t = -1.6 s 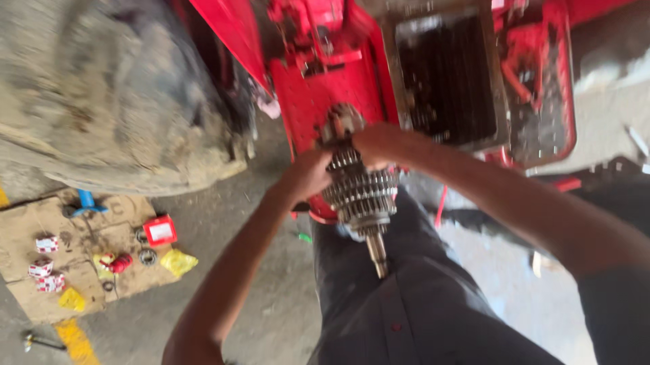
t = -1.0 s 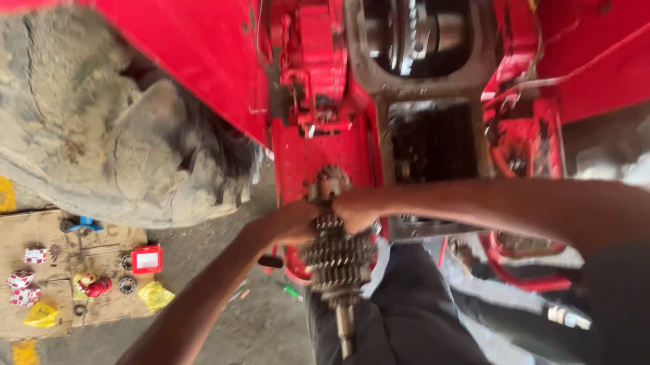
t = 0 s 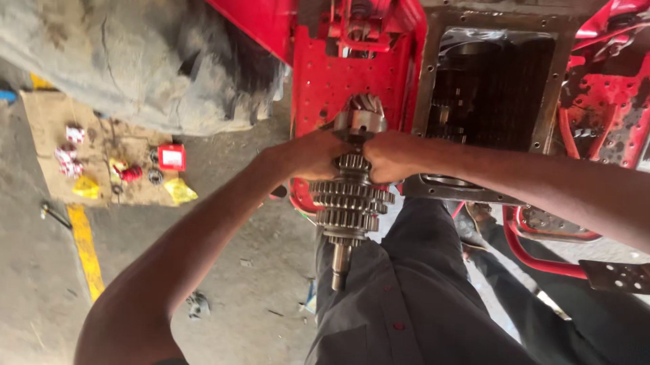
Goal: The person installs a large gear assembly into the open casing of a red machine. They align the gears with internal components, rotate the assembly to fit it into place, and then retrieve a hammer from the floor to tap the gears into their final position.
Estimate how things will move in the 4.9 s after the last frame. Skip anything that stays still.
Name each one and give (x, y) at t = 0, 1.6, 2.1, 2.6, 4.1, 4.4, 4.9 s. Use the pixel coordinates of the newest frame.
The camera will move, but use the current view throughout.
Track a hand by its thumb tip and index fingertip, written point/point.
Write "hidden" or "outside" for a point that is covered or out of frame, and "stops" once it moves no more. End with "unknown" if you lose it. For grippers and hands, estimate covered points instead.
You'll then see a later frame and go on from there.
steel gear shaft assembly: (349, 188) (368, 131) (342, 169) (353, 195) (486, 98) (478, 108) (481, 111)
left hand: (338, 173)/(358, 155) (349, 156)/(363, 137) unknown
right hand: (381, 172)/(384, 169) (350, 173)/(350, 152) (340, 174)/(337, 166) (360, 187)/(361, 179) (521, 91)/(514, 79) (514, 94)/(507, 83) (518, 102)/(509, 86)

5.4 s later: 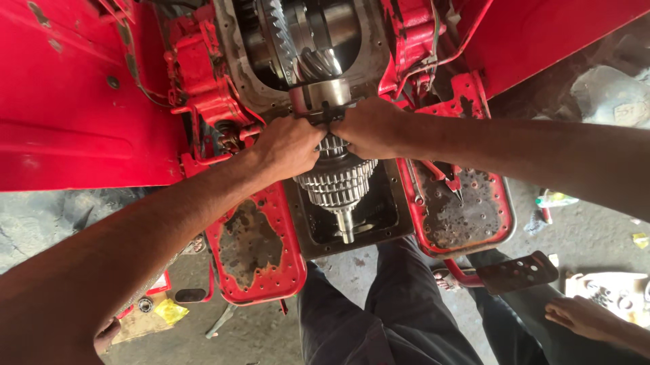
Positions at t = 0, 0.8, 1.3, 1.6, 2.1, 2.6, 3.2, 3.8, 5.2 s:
steel gear shaft assembly: (332, 162) (343, 177) (345, 193) (350, 199) (348, 197) (345, 193) (341, 182) (345, 183) (351, 186)
left hand: (310, 147)/(312, 140) (324, 171)/(325, 164) (329, 187)/(331, 180) (333, 192)/(336, 187) (332, 187)/(333, 183) (327, 181)/(324, 180) (325, 173)/(325, 170) (329, 174)/(330, 165) (332, 170)/(330, 156)
right hand: (356, 145)/(348, 134) (363, 162)/(355, 156) (364, 181)/(359, 174) (364, 190)/(361, 183) (363, 186)/(356, 177) (361, 178)/(356, 172) (359, 170)/(351, 165) (357, 169)/(351, 161) (362, 245)/(358, 244)

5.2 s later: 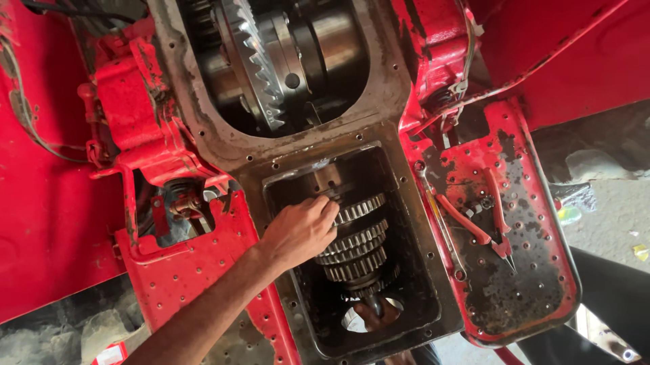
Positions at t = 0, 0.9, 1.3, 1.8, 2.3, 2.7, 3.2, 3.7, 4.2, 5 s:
left hand: (333, 230)/(328, 212) (335, 227)/(332, 212) (338, 227)/(335, 210) (341, 219)/(339, 205) (339, 217)/(332, 201) (342, 218)/(334, 204) (345, 227)/(335, 219) (348, 226)/(339, 212) (346, 218)/(337, 202) (348, 225)/(340, 210)
right hand: (366, 303)/(361, 301) (444, 192)/(436, 188) (379, 258)/(384, 234) (400, 349)/(405, 331) (321, 189)/(315, 176) (316, 122)/(312, 120) (315, 112)/(308, 111) (311, 114)/(308, 113) (310, 115)/(311, 114) (313, 123)/(316, 124)

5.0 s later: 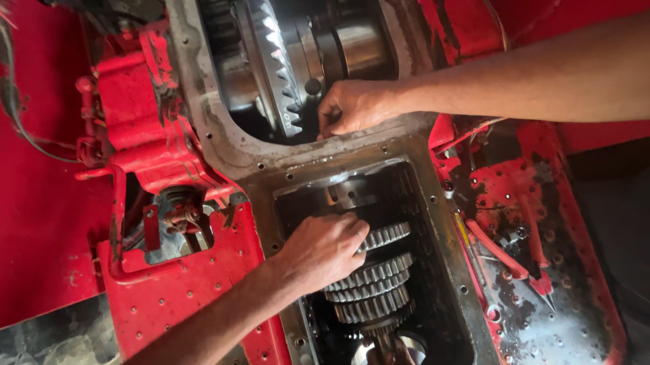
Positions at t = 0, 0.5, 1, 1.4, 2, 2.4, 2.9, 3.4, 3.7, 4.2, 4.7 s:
steel gear shaft assembly: (368, 272) (362, 270) (367, 268) (363, 268) (365, 260) (366, 265) (364, 261) stops
left hand: (363, 254)/(354, 236) (357, 248)/(353, 233) (359, 248)/(355, 232) (355, 249)/(349, 233) (356, 250)/(351, 232) (360, 251)/(356, 232) (358, 250)/(354, 231) (352, 246)/(348, 232) (350, 253)/(334, 229) (350, 242)/(330, 223) (347, 242)/(331, 227)
right hand: (327, 139)/(331, 140) (331, 134)/(331, 137) (329, 137)/(326, 140) (331, 136)/(327, 140) (374, 362)/(383, 329) (365, 345)/(375, 325) (363, 336)/(373, 319) (362, 334)/(371, 319) (360, 345)/(364, 328) (365, 346)/(366, 327) (366, 352)/(368, 334)

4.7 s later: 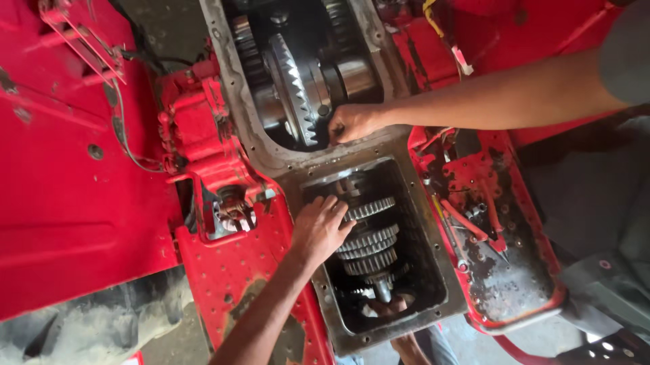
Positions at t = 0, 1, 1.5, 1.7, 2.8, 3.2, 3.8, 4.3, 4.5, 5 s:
steel gear shaft assembly: (367, 238) (357, 230) (360, 228) (360, 232) (358, 216) (357, 221) (354, 222) (350, 219) (352, 220) (348, 223)
left hand: (353, 224)/(341, 213) (359, 345)/(365, 334) (379, 287)/(384, 281) (379, 285)/(385, 279) (382, 282)/(388, 278) (383, 279)/(389, 275) (382, 272)/(387, 269) (380, 266)/(385, 264) (386, 274)/(391, 272) (381, 267)/(387, 265)
right hand: (374, 318)/(375, 303) (464, 325)/(453, 328) (506, 333)/(484, 316) (345, 175)/(330, 149) (382, 309)/(382, 304) (406, 189)/(406, 182) (304, 140)/(291, 133) (297, 148)/(296, 131) (324, 158)/(307, 144) (325, 153)/(301, 130)

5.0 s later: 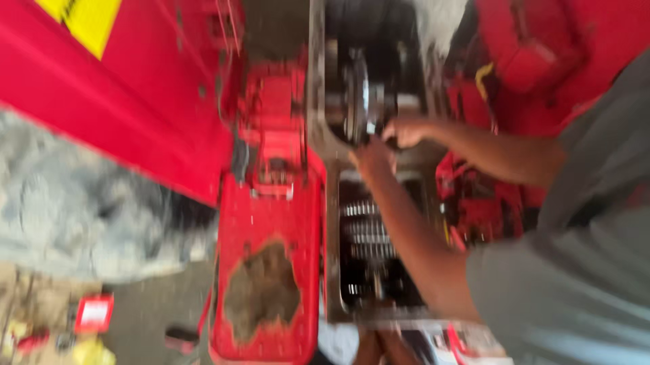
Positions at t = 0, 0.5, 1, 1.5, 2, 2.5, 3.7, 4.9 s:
steel gear shaft assembly: (367, 229) (369, 227) (376, 229) (373, 231) (377, 226) (377, 223) (373, 226) (320, 288)
left hand: (381, 282)/(386, 283) (368, 339)/(369, 338) (386, 254)/(381, 255) (387, 247)/(390, 251) (386, 258)/(386, 257) (387, 264)/(390, 265) (368, 202)/(369, 201) (272, 330)/(253, 301)
right hand: (371, 160)/(357, 138) (365, 337)/(377, 340) (355, 269)/(367, 264) (349, 269)/(349, 255) (357, 270)/(352, 263) (379, 154)/(369, 152) (353, 138)/(376, 153) (293, 339)/(291, 296)

